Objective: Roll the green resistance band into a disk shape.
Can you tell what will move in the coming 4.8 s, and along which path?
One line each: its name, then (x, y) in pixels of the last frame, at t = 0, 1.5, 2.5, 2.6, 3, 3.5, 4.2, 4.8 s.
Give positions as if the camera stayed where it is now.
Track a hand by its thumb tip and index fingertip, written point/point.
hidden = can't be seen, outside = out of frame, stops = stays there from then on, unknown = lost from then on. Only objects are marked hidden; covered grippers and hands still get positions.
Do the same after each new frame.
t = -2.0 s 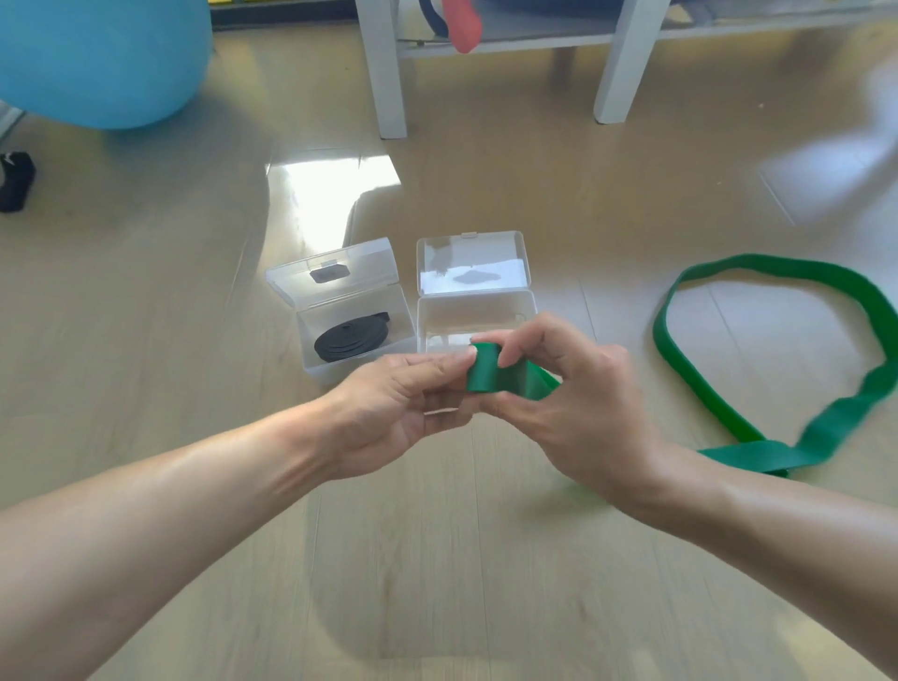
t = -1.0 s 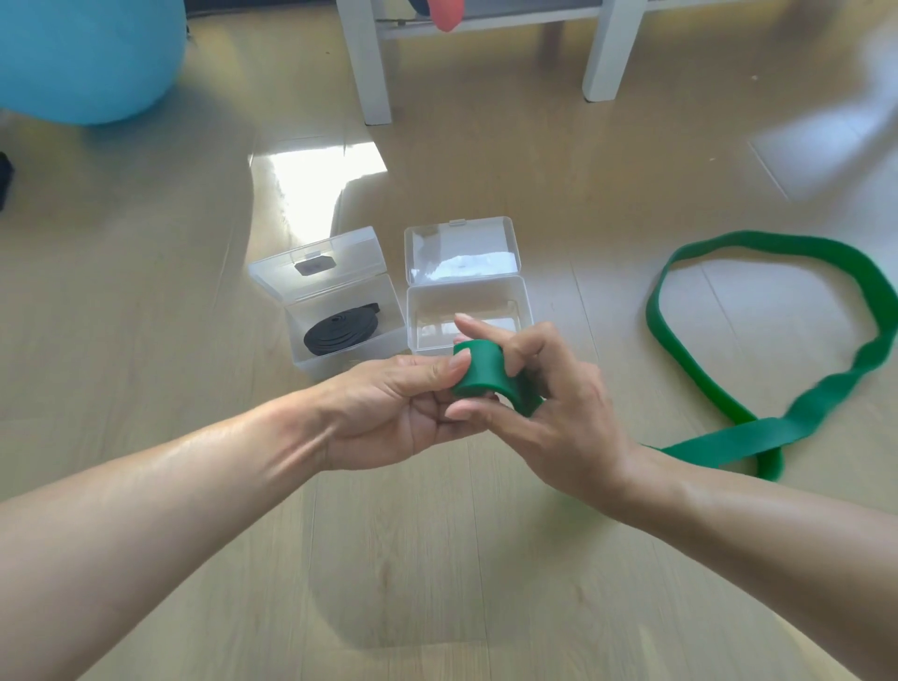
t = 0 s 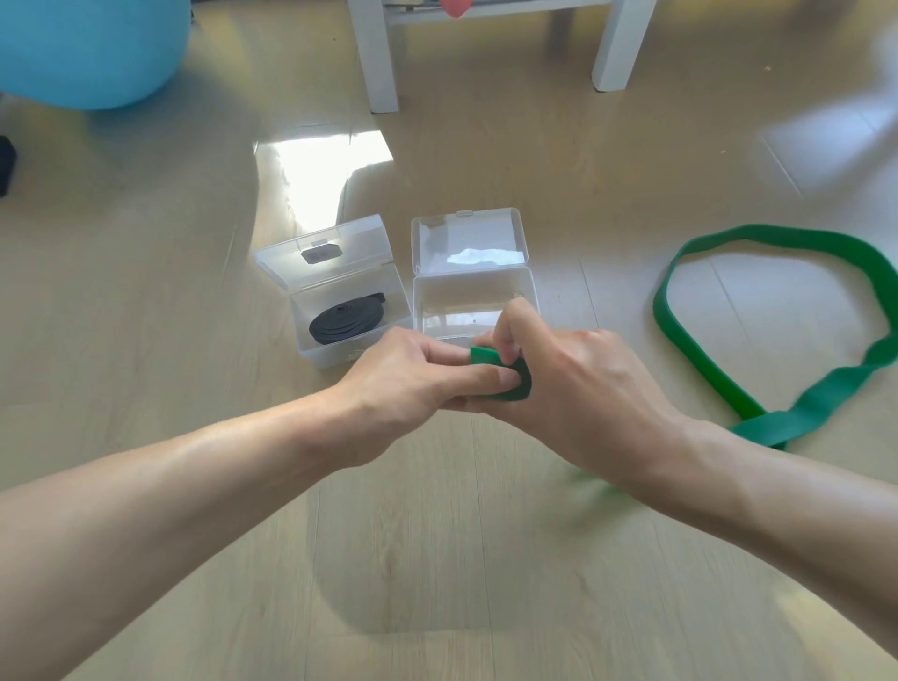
green resistance band: (501, 371) (526, 399) (517, 389) (501, 392) (522, 399) (487, 389) (506, 375) (510, 383)
left hand: (521, 380)/(518, 380) (517, 411)/(527, 370) (545, 403)/(518, 406) (541, 405)/(521, 419) (511, 399)/(529, 435) (536, 403)/(520, 430) (556, 385)/(544, 386) (505, 370)/(540, 404)
right hand: (456, 397)/(511, 351) (488, 421)/(492, 372) (517, 402)/(513, 380) (513, 409)/(507, 393) (486, 442)/(483, 359) (477, 417)/(472, 376) (501, 388)/(489, 348) (483, 420)/(485, 320)

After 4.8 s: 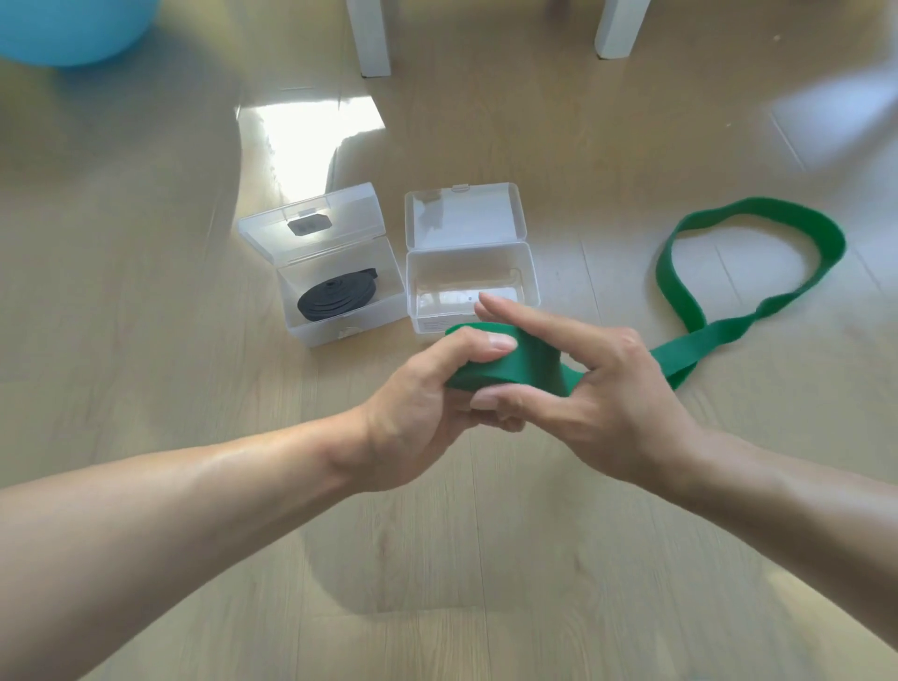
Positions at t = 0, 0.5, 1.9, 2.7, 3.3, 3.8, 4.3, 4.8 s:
green resistance band: (514, 359) (481, 369) (519, 371) (512, 365) (502, 383) (493, 374) (499, 366) (481, 359)
left hand: (509, 346)/(546, 382) (541, 392)/(543, 404) (524, 358)/(546, 377) (510, 348)/(546, 371) (507, 381)/(540, 369) (503, 363)/(523, 358) (498, 359)/(530, 355) (531, 377)/(533, 375)
right hand: (485, 399)/(487, 292) (486, 393)/(491, 366) (482, 384)/(485, 312) (471, 394)/(469, 311) (462, 415)/(454, 316) (473, 388)/(476, 311) (463, 394)/(459, 311) (462, 389)/(459, 328)

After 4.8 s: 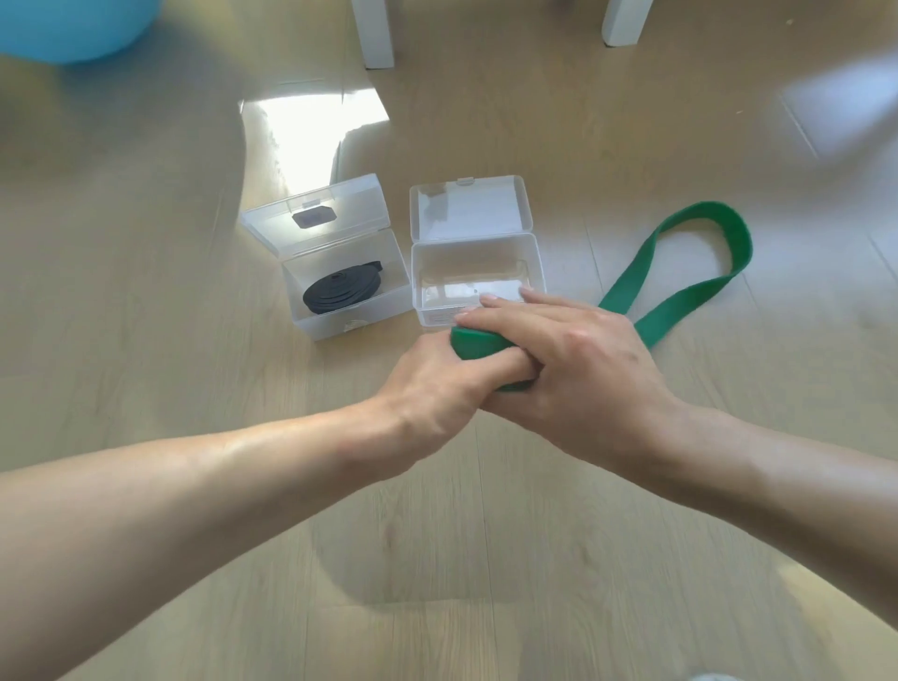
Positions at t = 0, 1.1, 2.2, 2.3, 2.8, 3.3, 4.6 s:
green resistance band: (487, 348) (503, 322) (541, 345) (521, 344) (534, 349) (540, 348) (520, 351)
left hand: (538, 366)/(539, 364) (579, 352)/(548, 321) (519, 355)/(540, 324) (577, 386)/(553, 329) (549, 369)/(571, 344) (537, 370)/(557, 342) (523, 356)/(553, 348)
right hand: (468, 379)/(465, 317) (514, 346)/(510, 298) (528, 370)/(516, 306) (530, 377)/(512, 315) (517, 399)/(531, 278) (507, 374)/(502, 305) (499, 417)/(498, 293)

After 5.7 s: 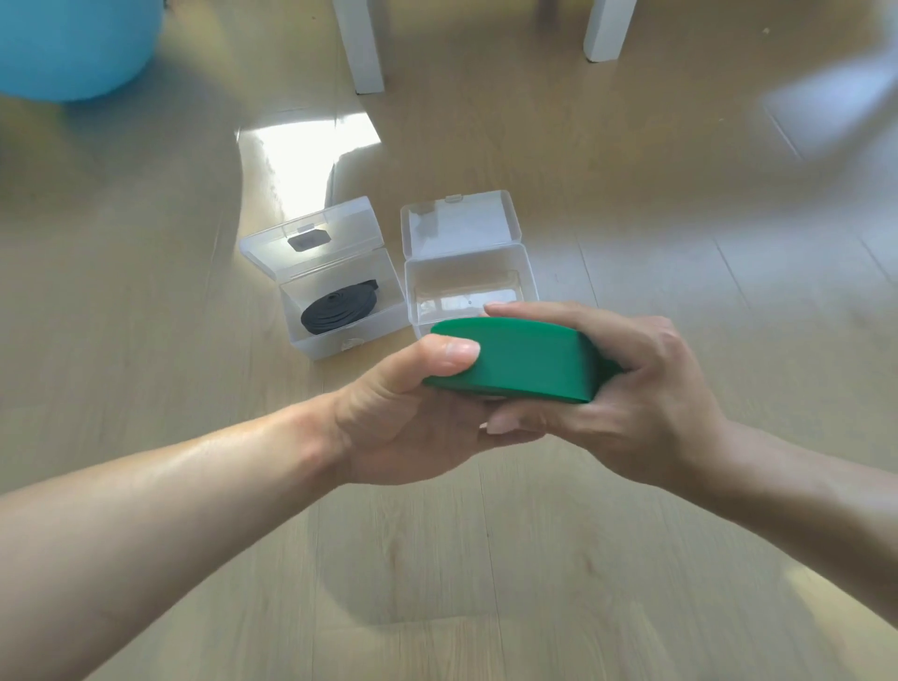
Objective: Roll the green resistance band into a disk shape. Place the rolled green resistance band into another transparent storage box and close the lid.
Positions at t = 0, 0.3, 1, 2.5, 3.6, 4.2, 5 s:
green resistance band: (514, 358) (510, 364) (513, 354) (505, 455) (481, 472) (486, 344) (485, 345)
clear storage box with white patterned lid: (466, 267) (466, 267) (466, 267) (466, 267) (466, 267) (466, 267) (490, 334)
left hand: (517, 365)/(558, 358) (536, 406)/(529, 348) (485, 313)/(564, 355) (505, 446)/(510, 443) (491, 429)/(503, 435) (438, 302)/(447, 322) (444, 393)/(428, 402)
right hand: (496, 422)/(499, 309) (502, 382)/(485, 325) (546, 349)/(547, 279) (528, 393)/(511, 371) (501, 404)/(482, 401) (496, 397)/(467, 293) (479, 376)/(490, 304)

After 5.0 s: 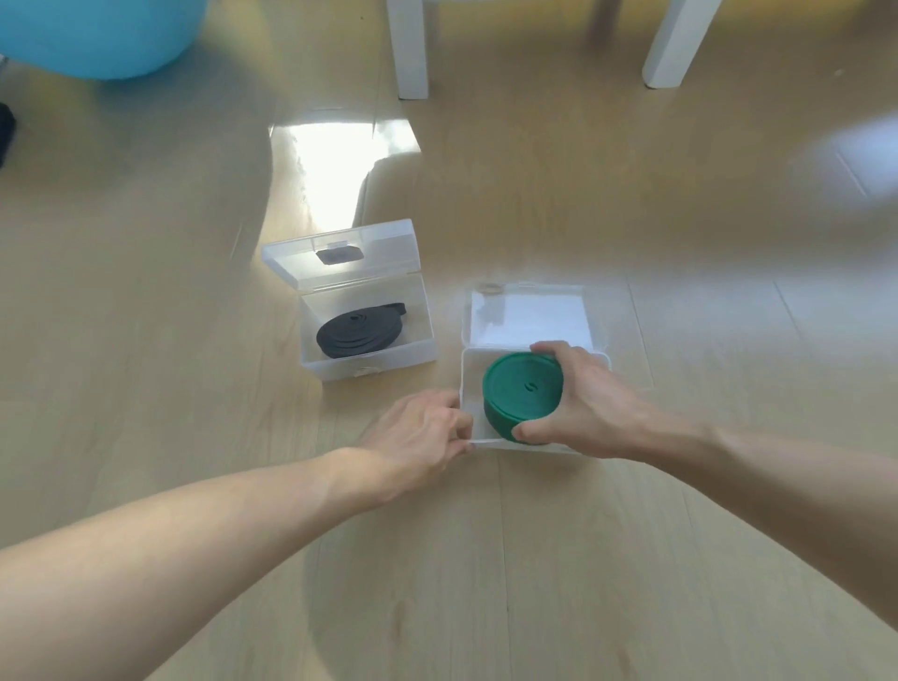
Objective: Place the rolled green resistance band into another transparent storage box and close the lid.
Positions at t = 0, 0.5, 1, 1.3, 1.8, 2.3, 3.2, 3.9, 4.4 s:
clear storage box with white patterned lid: (535, 382) (532, 375) (541, 389) (539, 397) (576, 311) (594, 290) (594, 290) (582, 277) (572, 266)
frosted translucent storage box with small label: (359, 309) (359, 309) (359, 309) (359, 309) (361, 310) (379, 324) (450, 349) (445, 276) (438, 274)
left hand: (473, 440)/(453, 448) (486, 435)/(472, 444) (444, 450)/(449, 415) (412, 398)/(412, 375) (369, 273)/(314, 204) (368, 373)/(346, 341) (444, 383)/(429, 339) (455, 352)/(461, 268) (458, 344)/(450, 260)
right hand: (517, 428)/(533, 344) (517, 344)/(542, 349) (609, 260)/(595, 321) (537, 451)/(527, 400) (582, 343)/(580, 299) (503, 353)/(495, 313) (466, 374)/(492, 341) (573, 332)/(573, 286) (560, 327)/(564, 278)

